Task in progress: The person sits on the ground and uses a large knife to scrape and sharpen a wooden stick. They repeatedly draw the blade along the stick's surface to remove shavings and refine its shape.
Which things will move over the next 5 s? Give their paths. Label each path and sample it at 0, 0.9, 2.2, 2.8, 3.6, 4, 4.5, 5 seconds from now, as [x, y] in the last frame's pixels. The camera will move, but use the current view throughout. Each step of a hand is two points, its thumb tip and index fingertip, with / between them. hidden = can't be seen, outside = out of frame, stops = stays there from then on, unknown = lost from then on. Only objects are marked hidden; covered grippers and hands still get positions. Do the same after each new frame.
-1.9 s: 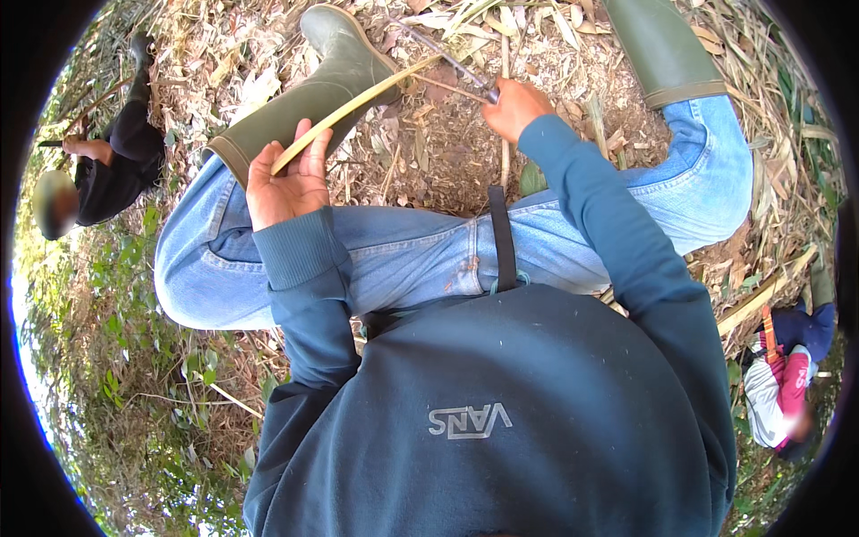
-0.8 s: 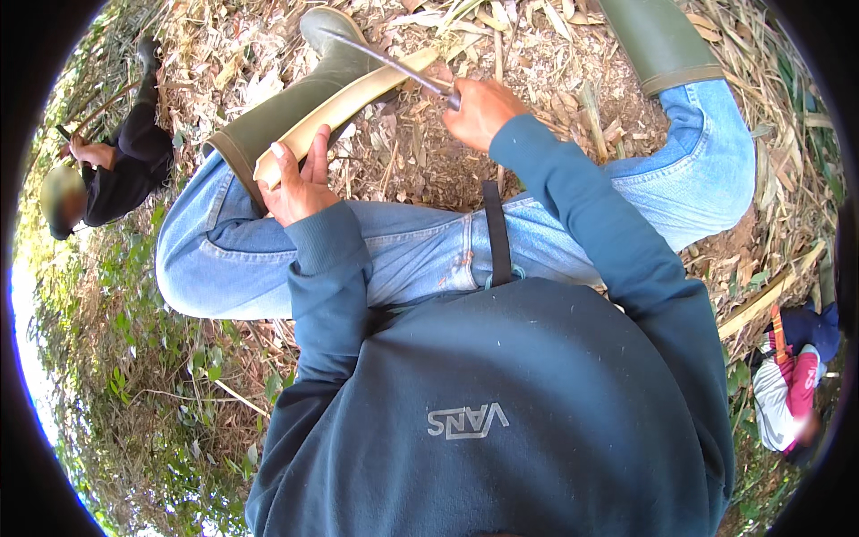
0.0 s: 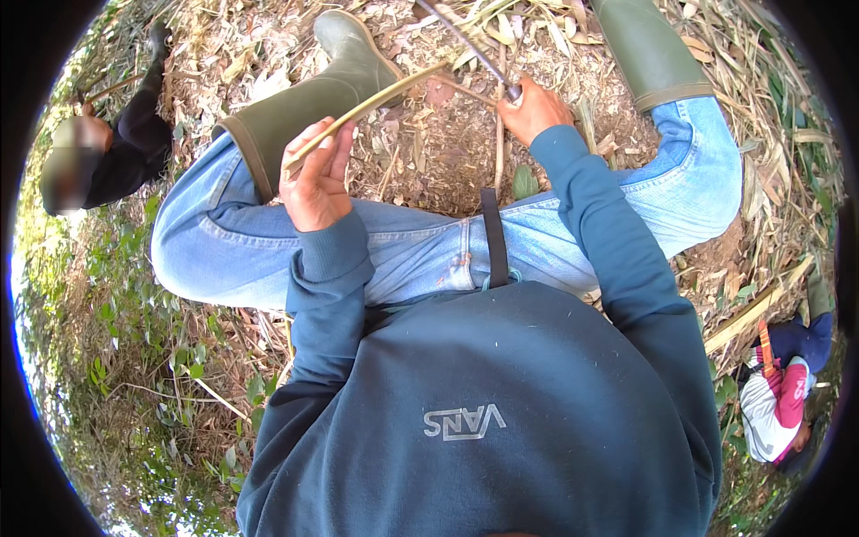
large knife with wooden handle: [474, 48] [471, 93] [526, 47] [273, 109] outside [344, 4] [329, 139] [320, 190]
flat pale bamboo stick: [362, 107] [372, 96] [359, 32] [99, 102] [231, 73] [230, 70] outside [237, 3]
left hand: [316, 143]/[313, 129] [220, 119]/[245, 75] [391, 175]/[417, 154] [248, 275]/[284, 202] [305, 273]/[348, 227] [295, 281]/[336, 238] [285, 254]/[319, 209] [240, 251]/[278, 199]
right hand: [503, 103]/[516, 99] [467, 171]/[463, 166] [537, 158]/[543, 146] [521, 217]/[536, 187] [590, 156]/[630, 154] [593, 141]/[637, 138] [552, 191]/[586, 179] [499, 188]/[534, 166]

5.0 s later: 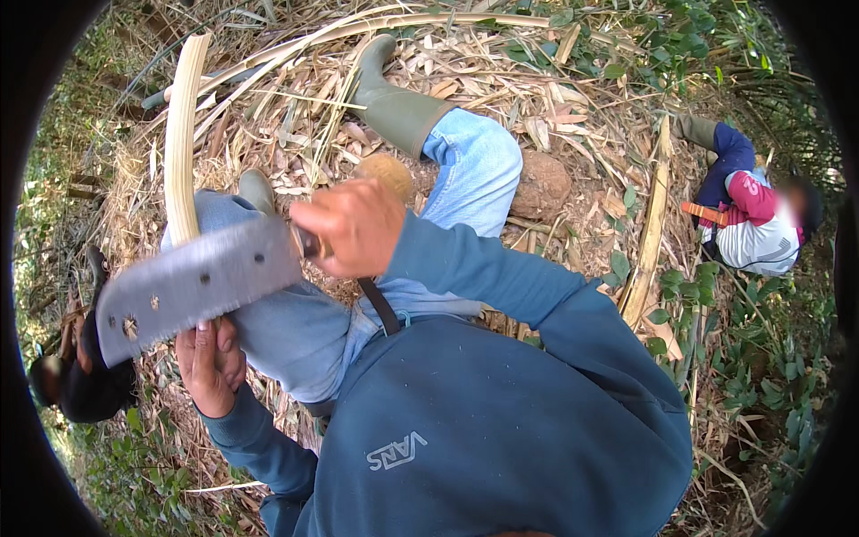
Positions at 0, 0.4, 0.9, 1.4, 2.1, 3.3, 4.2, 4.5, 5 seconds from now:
large knife with wooden handle: [228, 268] [312, 163] [478, 157] [452, 162] [438, 167] [389, 171] [374, 157] [390, 173] [386, 156]
flat pale bamboo stick: [180, 188] [160, 200] [142, 281] [147, 301] [115, 268] [178, 205] [247, 56] outside [314, 154]
left hand: [195, 313]/[212, 291] [191, 321]/[209, 297] [172, 329]/[185, 302] [166, 334]/[180, 308] [171, 325]/[188, 304] [168, 248]/[177, 242] [278, 216]/[256, 134] [452, 362]/[454, 288] [328, 294]/[338, 247]
right hand: [312, 239]/[315, 215] [357, 237]/[370, 219] [457, 241]/[463, 235] [439, 259]/[446, 249] [438, 250]/[442, 243] [399, 202]/[406, 209] [396, 188]/[402, 201] [398, 188]/[404, 201] [402, 193]/[407, 205]

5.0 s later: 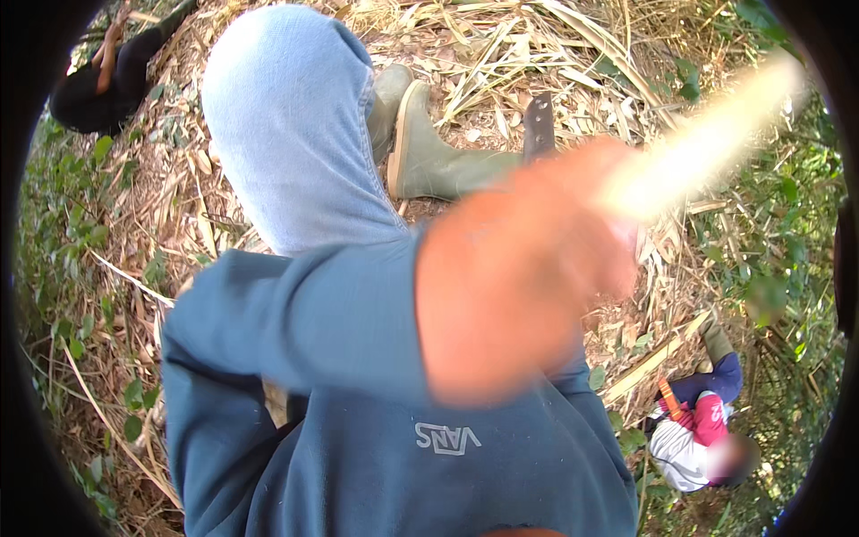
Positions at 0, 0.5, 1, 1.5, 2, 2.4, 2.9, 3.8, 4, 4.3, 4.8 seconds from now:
large knife with wooden handle: [540, 141] [643, 220] [502, 201] [444, 215] [422, 241] [417, 242] [454, 201] [474, 194] [457, 203] [444, 211] [445, 216]
flat pale bamboo stick: [678, 158] [564, 207] [514, 188] [420, 219] [427, 238] [431, 235] [432, 227] [437, 226] [433, 222] [428, 230] [424, 235]
left hand: [565, 244]/[579, 208] [524, 231]/[523, 237] [473, 235]/[480, 230] [398, 253]/[409, 256] [405, 277]/[417, 272] [413, 271]/[427, 260] [407, 271]/[422, 259] [412, 269]/[427, 260] [409, 259]/[423, 254] [404, 250]/[420, 260] [398, 248]/[424, 254]
right hand: [524, 178]/[516, 190] [579, 258]/[586, 256] [514, 283]/[527, 273] [498, 281]/[509, 271] [485, 299]/[497, 291] [488, 293]/[500, 286] [501, 265]/[511, 260] [511, 247]/[523, 247] [508, 257]/[519, 254] [499, 273]/[509, 267] [501, 270]/[511, 267]

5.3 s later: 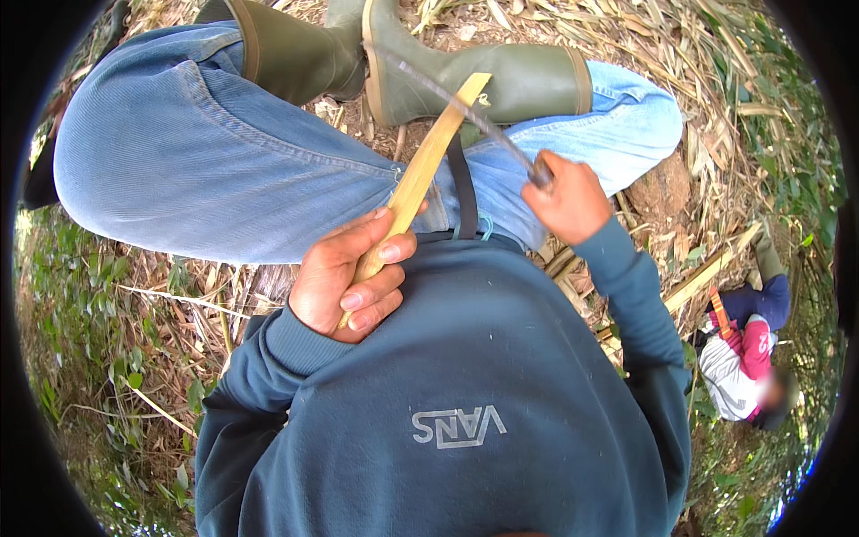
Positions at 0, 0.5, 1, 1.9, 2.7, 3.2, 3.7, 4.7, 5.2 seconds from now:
large knife with wooden handle: [471, 114] [492, 113] [443, 131] [496, 98] [490, 101] [484, 112] [506, 105] [518, 84] [518, 83]
flat pale bamboo stick: [412, 187] [410, 185] [402, 184] [404, 187] [401, 186] [400, 185] [403, 173] [392, 123] [389, 96]
left hand: [381, 209]/[421, 206] [376, 201]/[421, 199] [367, 193]/[407, 200] [371, 195]/[409, 202] [372, 198]/[409, 206] [370, 195]/[407, 203] [359, 239]/[386, 213] [385, 144]/[383, 115] [363, 105]/[377, 74]
right hand: [531, 185]/[544, 179] [536, 178]/[551, 178] [512, 211]/[524, 202] [526, 161]/[544, 165] [541, 172]/[558, 172] [539, 172]/[554, 170] [524, 151]/[537, 151] [539, 133]/[551, 142] [538, 131]/[549, 139]

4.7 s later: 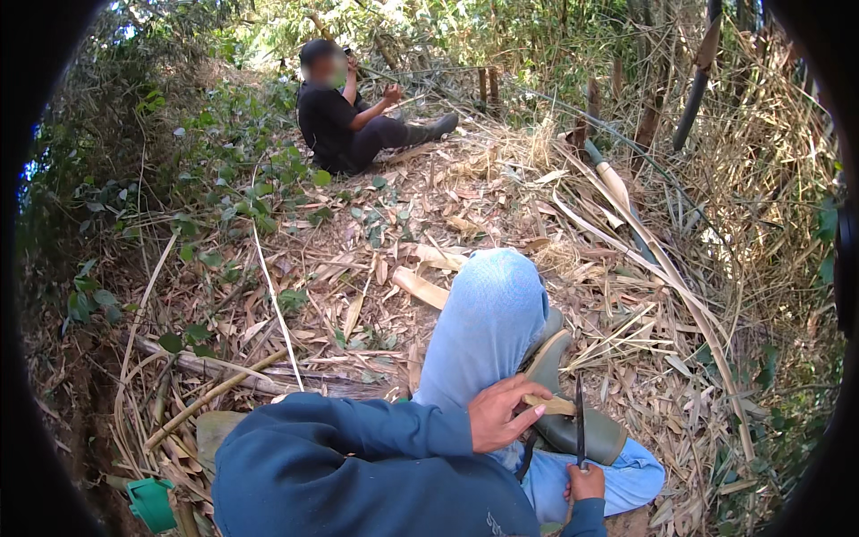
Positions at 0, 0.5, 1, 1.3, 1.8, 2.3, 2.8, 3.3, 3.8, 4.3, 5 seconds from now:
flat pale bamboo stick: [548, 404] [553, 394] [553, 394] [556, 393] [558, 401] [556, 394] stops
left hand: [541, 409]/[545, 399] [543, 389]/[556, 382] [548, 379]/[562, 375] [556, 379]/[568, 373] [555, 395]/[569, 387] [556, 383]/[570, 372] [558, 380]/[573, 373] stops

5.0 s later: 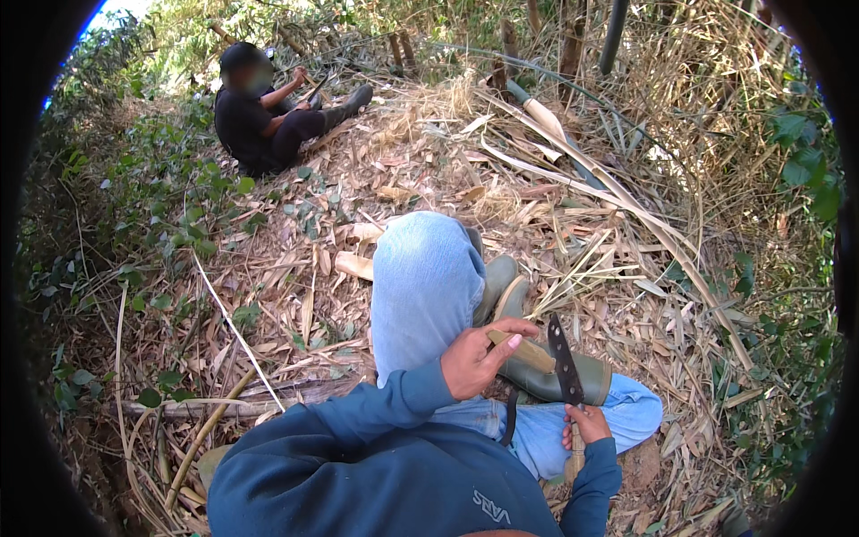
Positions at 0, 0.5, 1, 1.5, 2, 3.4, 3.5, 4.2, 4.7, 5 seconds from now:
large knife with wooden handle: [568, 371] [563, 371] [559, 369] [535, 365] [503, 377] [510, 377] [503, 382] [509, 389] [536, 375] [542, 378]
flat pale bamboo stick: [522, 349] [517, 349] [512, 354] [503, 370] [502, 365] [503, 380] stops
left hand: [519, 337]/[533, 333] [515, 335]/[530, 330] [497, 348]/[504, 331] [480, 371]/[490, 359] [478, 368]/[488, 357] [469, 390]/[486, 380] [467, 394]/[486, 384] [466, 399]/[487, 389] [470, 389]/[490, 380] [474, 390]/[490, 381]
right hand: [567, 407]/[568, 419] [565, 406]/[567, 420] [548, 419]/[562, 428] [535, 432]/[545, 435] [528, 443]/[536, 443] [529, 445]/[540, 447] [525, 448]/[536, 450] [533, 451]/[542, 450] [547, 434]/[555, 436] [549, 429]/[555, 432]

